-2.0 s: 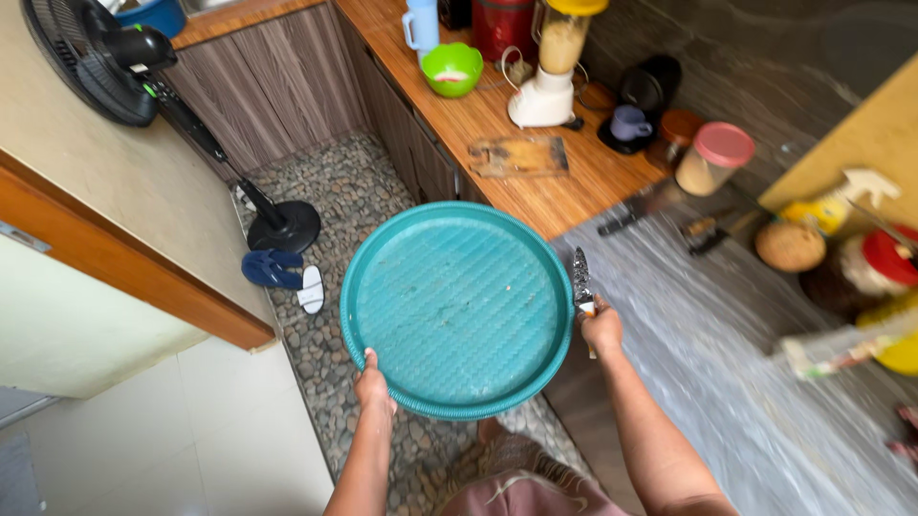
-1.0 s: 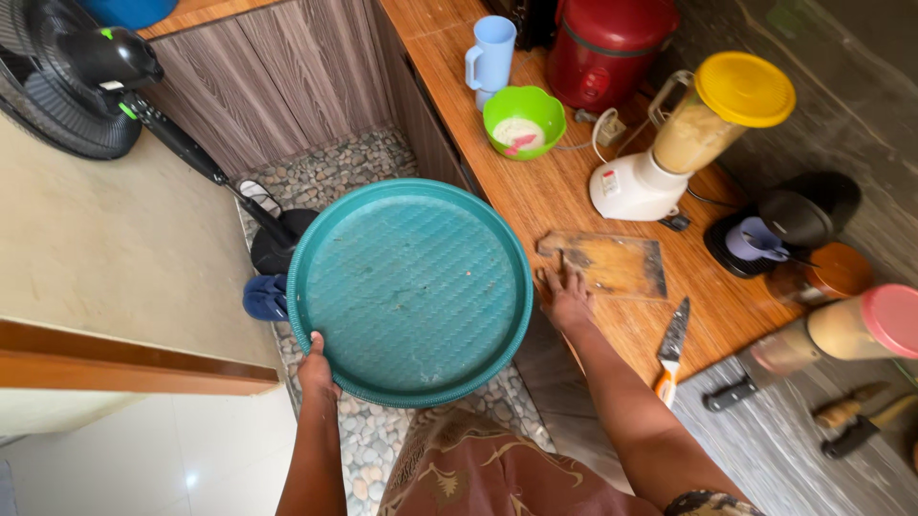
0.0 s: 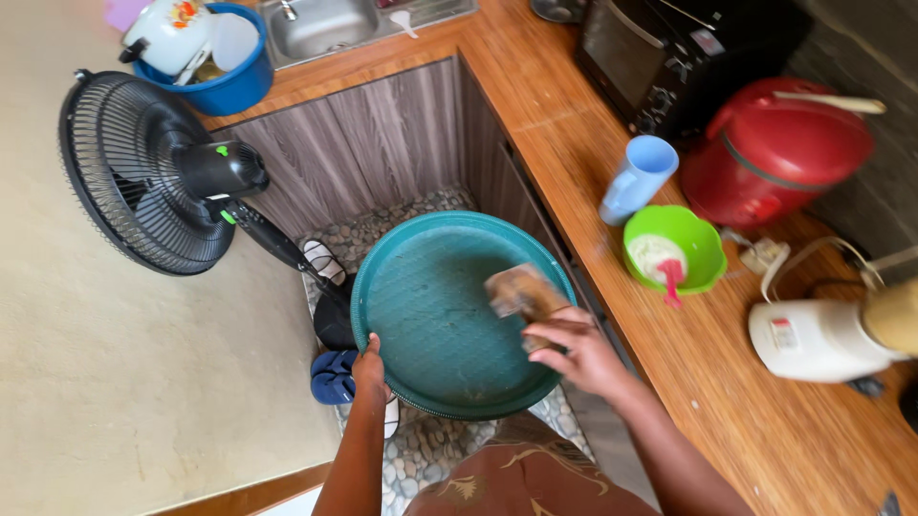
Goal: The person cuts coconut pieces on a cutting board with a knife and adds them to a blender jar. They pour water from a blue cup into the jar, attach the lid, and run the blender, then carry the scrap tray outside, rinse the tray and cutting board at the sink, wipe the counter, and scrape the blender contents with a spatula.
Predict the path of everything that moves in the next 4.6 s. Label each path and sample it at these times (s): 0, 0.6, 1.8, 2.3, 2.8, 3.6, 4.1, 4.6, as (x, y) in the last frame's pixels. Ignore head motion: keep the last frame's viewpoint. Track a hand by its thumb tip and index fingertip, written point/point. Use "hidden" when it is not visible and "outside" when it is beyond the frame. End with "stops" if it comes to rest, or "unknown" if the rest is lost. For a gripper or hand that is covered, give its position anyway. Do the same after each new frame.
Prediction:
round teal tray: (462, 314) (419, 193) (329, 89) (350, 99) (391, 74) (358, 63) stops
small wooden cutting board: (528, 298) (423, 154) (345, 7) (317, 65) outside (252, 97) (259, 95) (263, 92)
chrome faucet handle: hidden (280, 5) (280, 5) (280, 5) (280, 5) (280, 5) outside outside
left hand: (372, 335)/(380, 337) (351, 238)/(359, 242) (276, 127)/(295, 142) (302, 153)/(305, 162) (334, 127)/(336, 147) (246, 120)/(251, 126) (244, 111)/(250, 121) (245, 111)/(255, 120)
right hand: (531, 361)/(526, 334) (441, 199)/(425, 183) (359, 42)/(343, 35) (333, 114)/(315, 111) (308, 30)/(287, 9) (285, 16)/(288, 34) (288, 40)/(287, 41) (271, 119)/(277, 121)

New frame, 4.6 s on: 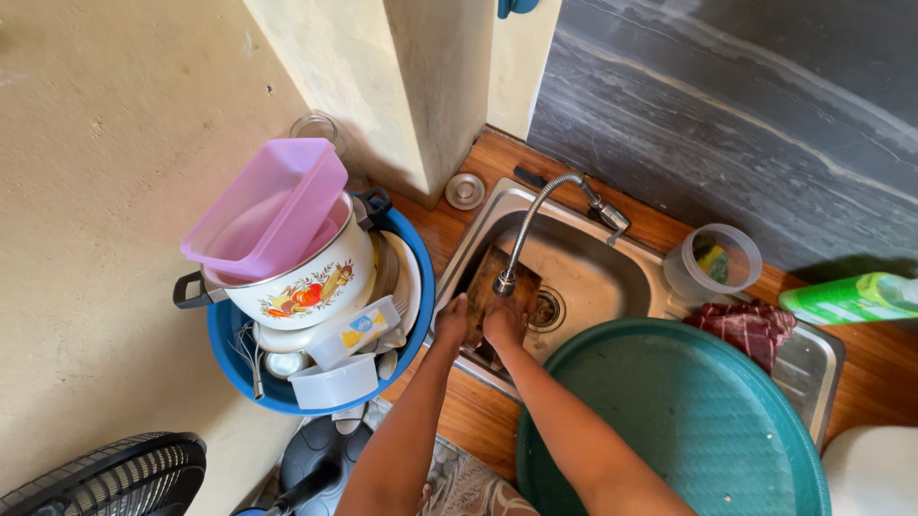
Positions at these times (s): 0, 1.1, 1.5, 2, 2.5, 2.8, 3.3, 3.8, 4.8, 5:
small wooden cutting board: (502, 298) (491, 282) (515, 340) (622, 290) (532, 270) (529, 264) (519, 273) (515, 283) (292, 304) (284, 310)
left hand: (464, 293)/(470, 296) (453, 273)/(460, 277) (479, 313)/(494, 321) (499, 293)/(506, 294) (493, 247)/(471, 240) (536, 265)/(529, 238) (523, 266)/(514, 245) (469, 265)/(460, 246) (403, 300)/(375, 262) (386, 306)/(365, 281)
right hand: (492, 298)/(498, 296) (470, 284)/(481, 260) (539, 367)/(508, 337) (656, 307)/(670, 276) (545, 290)/(553, 277) (539, 291)/(548, 280) (526, 298)/(535, 286) (535, 300)/(549, 279) (339, 297)/(359, 255) (373, 315)/(377, 264)

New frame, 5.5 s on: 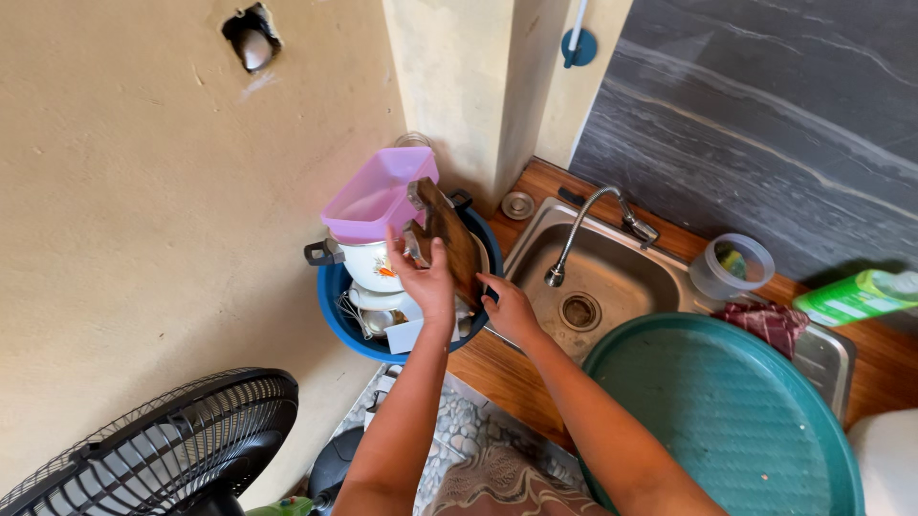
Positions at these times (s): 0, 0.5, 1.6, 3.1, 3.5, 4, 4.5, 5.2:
round teal tray: (717, 430) (717, 430) (617, 334) (574, 321) (561, 308) (587, 331) (571, 352) (566, 356)
small wooden cutting board: (446, 241) (424, 230) stops
left hand: (438, 242)/(392, 228) (524, 333)/(519, 314) (506, 322)/(502, 317) (465, 325)/(463, 326) (461, 334)/(457, 332) (483, 322)/(477, 321) (470, 358)/(467, 368) (464, 344)/(464, 349)
right hand: (483, 297)/(479, 273) (743, 407)/(764, 386) (738, 369)/(751, 355) (533, 366)/(522, 344) (522, 305)/(531, 280) (617, 310)/(637, 291) (555, 316)/(562, 294) (538, 334)/(537, 313)

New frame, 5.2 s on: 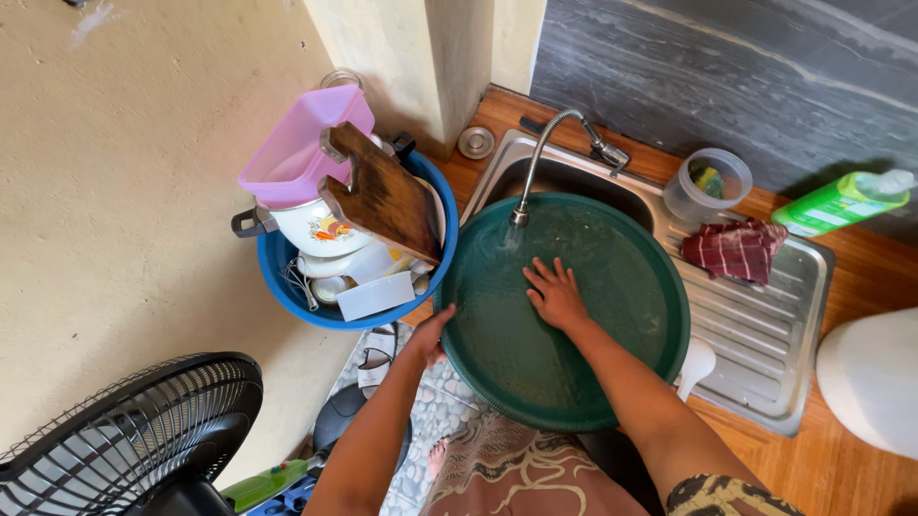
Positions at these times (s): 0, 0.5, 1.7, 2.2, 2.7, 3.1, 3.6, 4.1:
round teal tray: (562, 311) (566, 300) (562, 286) (540, 297) (581, 260) (581, 208) (627, 198) (793, 147)
left hand: (453, 310)/(454, 314) (502, 356)/(486, 347) (483, 339)/(477, 327) (453, 342)/(448, 332) (487, 287)/(501, 298) (453, 263)/(485, 268) (515, 255)/(469, 211) (676, 171)/(638, 140)
right hand: (530, 291)/(528, 269) (668, 310)/(697, 283) (559, 244)/(587, 229) (525, 246)/(522, 234) (710, 253)/(690, 243) (680, 148)/(697, 137) (782, 118)/(775, 130) outside

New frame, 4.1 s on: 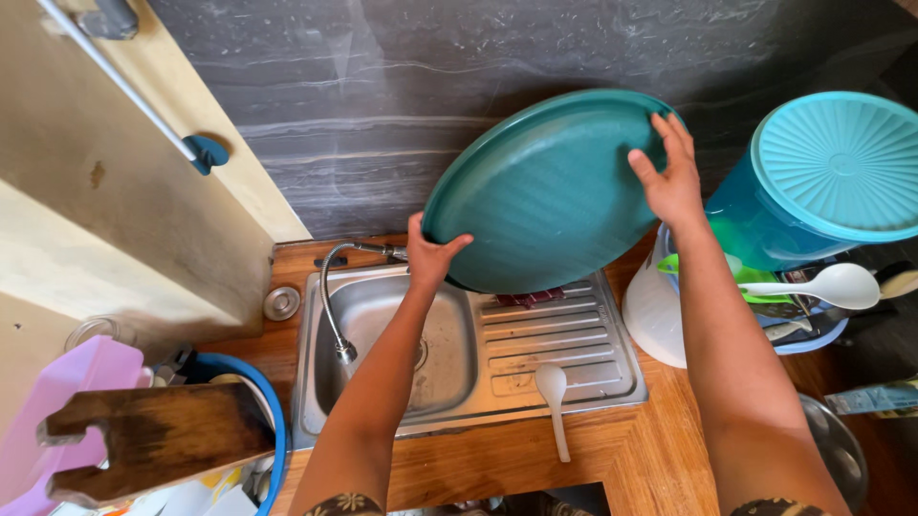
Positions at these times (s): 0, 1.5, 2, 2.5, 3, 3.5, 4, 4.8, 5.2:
round teal tray: (552, 191) (603, 150) stops
maroon checked cloth: (531, 298) (531, 298) (539, 270) (513, 291) (507, 328) (486, 351) stops
white plastic rice paddle: (554, 404) (554, 404) (554, 404) (554, 404) (548, 368) (413, 333) (386, 357) (371, 363) (368, 354)
left hand: (472, 235)/(434, 214) (495, 226)/(489, 218) (527, 304)/(529, 295) (501, 340)/(506, 331) (506, 382)/(509, 357) (384, 353)/(377, 343) (356, 335)/(358, 330) (346, 333)/(352, 328) (357, 339)/(358, 336)
right hand: (631, 154)/(656, 115) (554, 316)/(559, 300) (566, 269)/(565, 273) (566, 265)/(563, 265) (553, 384)/(556, 346) (424, 347)/(417, 321) (365, 350)/(364, 355) (363, 351)/(354, 340) (376, 342)/(371, 329)

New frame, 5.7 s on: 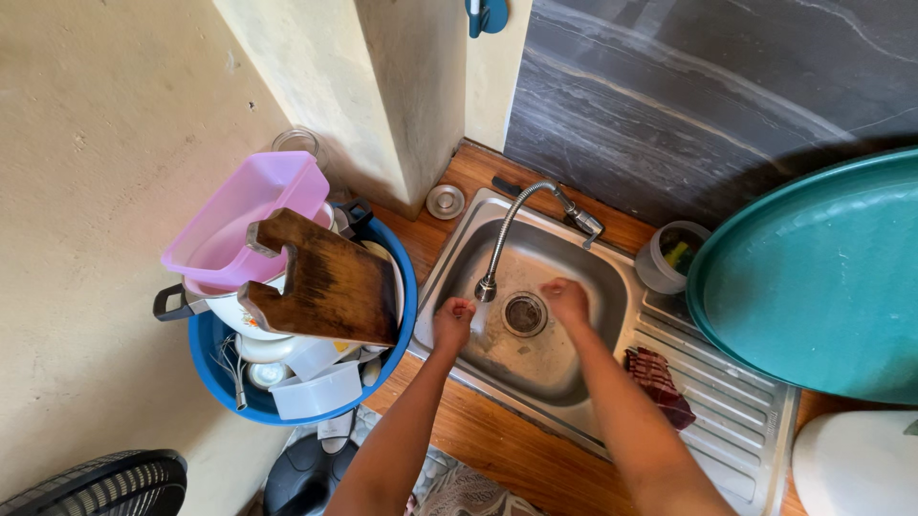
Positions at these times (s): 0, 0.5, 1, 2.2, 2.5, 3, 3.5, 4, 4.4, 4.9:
maroon checked cloth: (658, 387) (658, 387) (658, 387) (647, 396) (682, 445) outside outside outside outside outside
white plastic rice paddle: (475, 320) (482, 335) (453, 321) (447, 296) (447, 296) hidden hidden hidden hidden hidden
chrome faucet handle: (588, 226) (594, 238) (608, 267) (604, 197) (604, 197) hidden hidden hidden hidden hidden
left hand: (475, 306)/(469, 305) (482, 328)/(476, 326) (423, 355)/(414, 354) (521, 366)/(521, 339) (630, 399)/(652, 422) (811, 478)/(819, 474) outside outside outside unknown
right hand: (540, 288)/(543, 293) (587, 257)/(605, 227) (612, 261)/(646, 243) (655, 364)/(657, 352) (689, 397)/(667, 401) outside outside outside outside outside

